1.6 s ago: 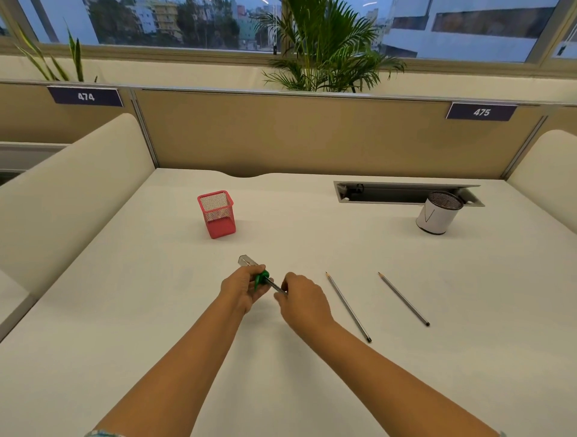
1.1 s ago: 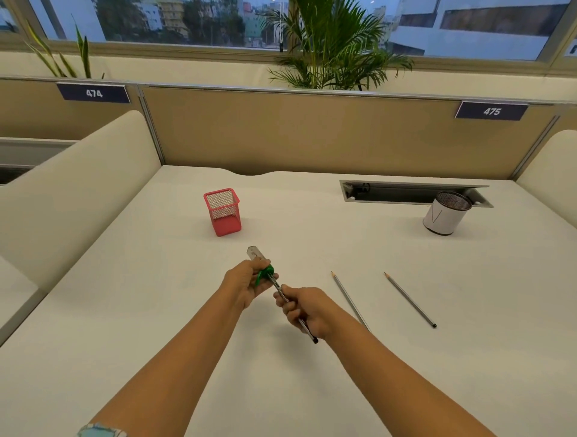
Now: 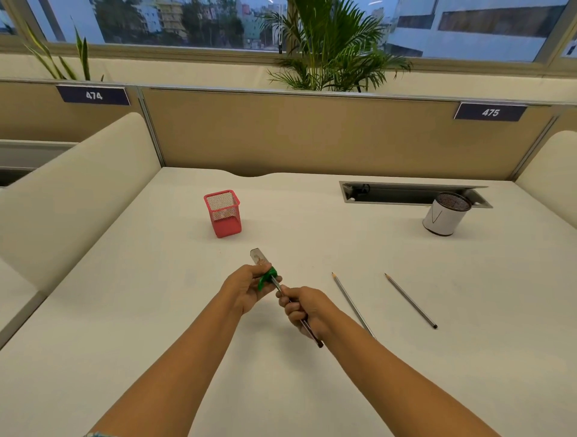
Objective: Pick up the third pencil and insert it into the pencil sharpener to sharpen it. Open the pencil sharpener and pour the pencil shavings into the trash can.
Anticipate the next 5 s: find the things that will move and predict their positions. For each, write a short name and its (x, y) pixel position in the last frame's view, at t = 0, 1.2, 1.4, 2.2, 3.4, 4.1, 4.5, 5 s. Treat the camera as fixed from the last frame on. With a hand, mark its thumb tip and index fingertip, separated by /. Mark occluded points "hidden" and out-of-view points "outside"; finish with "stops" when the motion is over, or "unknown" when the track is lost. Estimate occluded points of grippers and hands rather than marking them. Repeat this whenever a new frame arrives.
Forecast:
clear pencil sharpener body: (260, 259) (226, 275) (225, 276) (276, 269) (395, 285) (397, 268) hidden hidden
green sharpener lid: (269, 275) (240, 289) (240, 290) (294, 283) (406, 266) (405, 257) stops
striped pencil: (298, 313) (291, 296) (288, 297) (297, 307) stops
left hand: (273, 269)/(270, 271) (243, 281)/(237, 285) (243, 282)/(238, 285) (296, 279)/(299, 284) (401, 274)/(407, 278) (403, 263)/(404, 270) (417, 261)/(412, 259) (410, 263)/(404, 264)
right hand: (280, 289)/(280, 295) (297, 297)/(295, 298) (296, 298)/(293, 301) (293, 288)/(298, 270) (404, 270)/(400, 255) (408, 259)/(400, 243) (401, 249)/(402, 252) (403, 258)/(395, 253)

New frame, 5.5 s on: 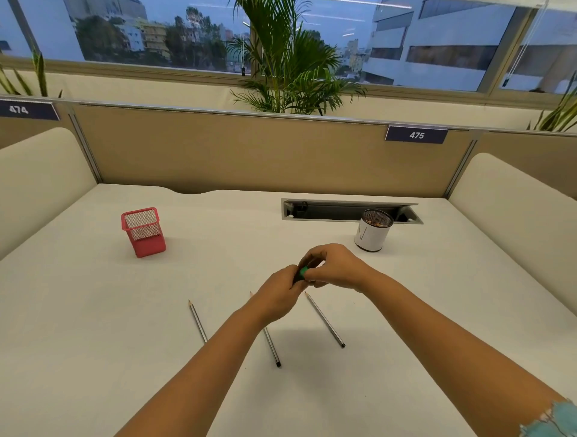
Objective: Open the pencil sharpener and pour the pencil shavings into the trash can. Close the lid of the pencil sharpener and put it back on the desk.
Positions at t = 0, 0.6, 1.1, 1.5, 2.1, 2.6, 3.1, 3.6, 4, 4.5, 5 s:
clear pencil sharpener body: hidden hidden (297, 266) (298, 264) (345, 234) (370, 209) (377, 200) (373, 199) (358, 211) (307, 253) (267, 274)
green sharpener lid: (303, 271) (308, 272) (306, 259) (313, 255) (365, 229) (392, 205) (388, 206) (387, 207) (385, 207) (337, 245) (292, 273)
left hand: (306, 276)/(306, 278) (315, 268)/(309, 261) (314, 264)/(303, 266) (314, 271)/(301, 257) (344, 245)/(340, 229) (373, 209)/(368, 203) (379, 202)/(377, 195) (372, 197)/(366, 185) (354, 208)/(340, 204) (299, 253)/(292, 250) (255, 277)/(254, 272)
right hand: (304, 273)/(299, 266) (304, 265)/(305, 265) (307, 248)/(304, 251) (314, 248)/(309, 250) (371, 224)/(364, 227) (396, 202)/(392, 204) (391, 201)/(389, 197) (392, 200)/(390, 193) (393, 204)/(389, 203) (345, 241)/(341, 240) (300, 271)/(297, 266)

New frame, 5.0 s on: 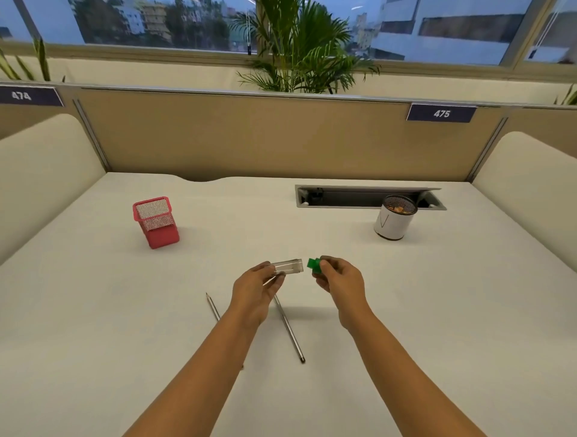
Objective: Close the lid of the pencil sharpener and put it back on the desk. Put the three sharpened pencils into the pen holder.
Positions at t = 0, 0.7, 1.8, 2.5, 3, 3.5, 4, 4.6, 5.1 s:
clear pencil sharpener body: (288, 267) (297, 270) (306, 273) (274, 270) (299, 252) (343, 239) (340, 238) (350, 237) (350, 237)
green sharpener lid: (315, 265) (313, 268) (307, 259) (276, 256) (295, 240) (338, 230) (333, 229) (343, 228) (343, 228)
left hand: (276, 270)/(274, 265) (287, 275)/(286, 270) (309, 274)/(311, 273) (279, 267)/(282, 266) (283, 258)/(274, 257) (246, 269)/(243, 256) (248, 275)/(244, 254) stops
right hand: (324, 263)/(320, 258) (321, 262)/(316, 259) (308, 285)/(302, 249) (267, 287)/(293, 242) (298, 263)/(304, 262) (342, 246)/(349, 242) (335, 240)/(349, 235) (353, 287)/(351, 279) (352, 280)/(351, 282)

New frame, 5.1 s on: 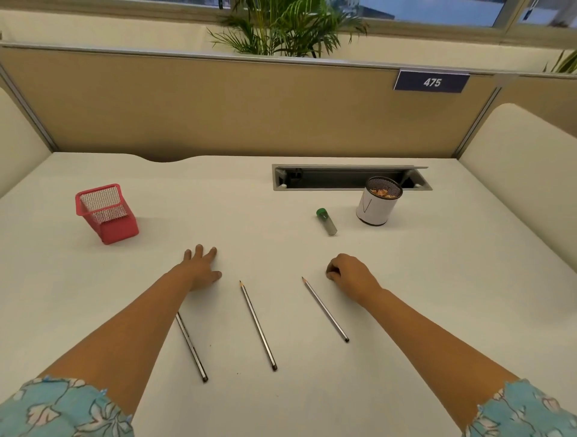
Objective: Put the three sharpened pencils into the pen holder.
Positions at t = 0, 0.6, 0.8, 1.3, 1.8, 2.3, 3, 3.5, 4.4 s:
striped pencil: (188, 340) (188, 340) (188, 340) (188, 340) (188, 340) (188, 340) (174, 343) (163, 343) (178, 318)
striped pencil: (258, 325) (258, 325) (258, 325) (258, 325) (258, 325) (258, 325) (258, 325) (259, 321) (206, 305)
left hand: (218, 272)/(212, 246) (218, 271)/(212, 245) (218, 271)/(212, 245) (219, 271)/(212, 244) (188, 264)/(183, 251) (160, 292)/(153, 281) (174, 298)/(161, 290) (178, 303)/(171, 290) (203, 271)/(201, 262)
right hand: (331, 271)/(330, 273) (384, 179)/(384, 179) (381, 182)/(383, 180) (343, 190)/(348, 189) (292, 289)/(293, 282) (280, 300)/(277, 294) (276, 297)/(273, 294) (254, 310)/(258, 318) (235, 287)/(244, 283)

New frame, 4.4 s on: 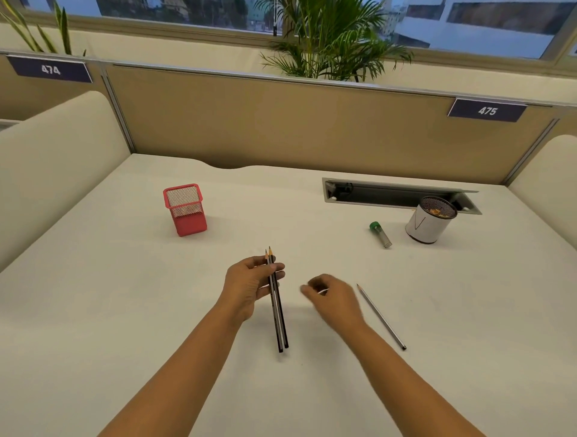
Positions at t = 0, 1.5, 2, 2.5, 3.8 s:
striped pencil: (274, 302) (246, 310) (227, 311) (202, 217) (173, 199)
striped pencil: (279, 298) (252, 303) (234, 304) (215, 215) (181, 200)
striped pencil: (381, 316) (260, 295) (241, 295) (225, 214) (187, 206)
left hand: (279, 267)/(276, 259) (256, 272)/(254, 261) (237, 270)/(235, 258) (180, 240)/(178, 228) (180, 240)/(181, 233)
right hand: (303, 285)/(309, 284) (252, 287)/(255, 286) (228, 308)/(225, 308) (207, 219)/(207, 220) (182, 198)/(188, 199)

